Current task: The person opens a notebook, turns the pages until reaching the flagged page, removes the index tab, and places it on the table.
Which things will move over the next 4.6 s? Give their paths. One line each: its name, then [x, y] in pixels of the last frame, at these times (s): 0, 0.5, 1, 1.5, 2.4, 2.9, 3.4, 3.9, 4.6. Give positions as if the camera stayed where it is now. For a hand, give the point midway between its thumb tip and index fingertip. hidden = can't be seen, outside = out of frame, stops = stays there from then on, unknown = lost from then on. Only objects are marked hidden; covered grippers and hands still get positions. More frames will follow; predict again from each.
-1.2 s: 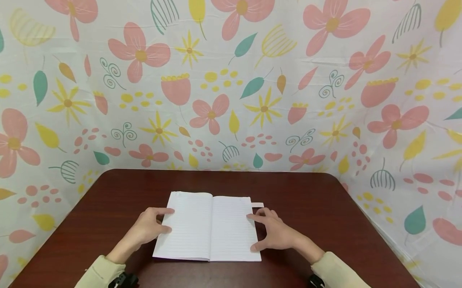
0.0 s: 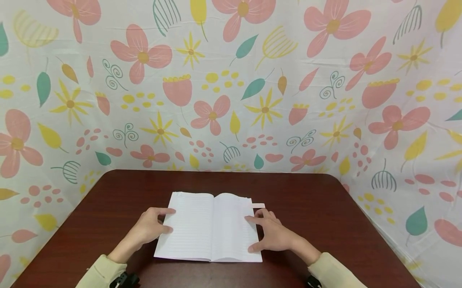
white lined notebook page: [234, 226] [231, 225] [226, 223] [220, 223] [198, 224] [191, 225] [190, 226] [187, 226] [186, 226]
right hand: [254, 233] [250, 230] [244, 229] [235, 226] [215, 226] [211, 230] stops

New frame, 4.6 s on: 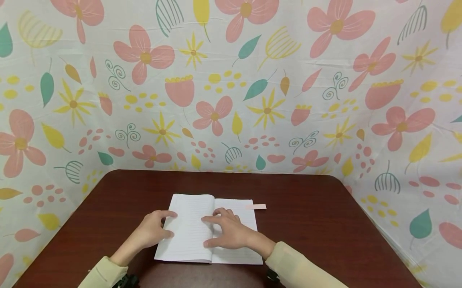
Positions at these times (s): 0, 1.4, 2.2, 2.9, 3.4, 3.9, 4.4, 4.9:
pink index tab: [257, 206] [254, 206] [253, 205] [252, 206] [259, 206] [275, 205] stops
left hand: [182, 226] [231, 232] [227, 231] stops
right hand: [210, 231] [261, 205] [261, 206] [261, 207] [269, 206] [284, 203] [283, 204] [277, 205]

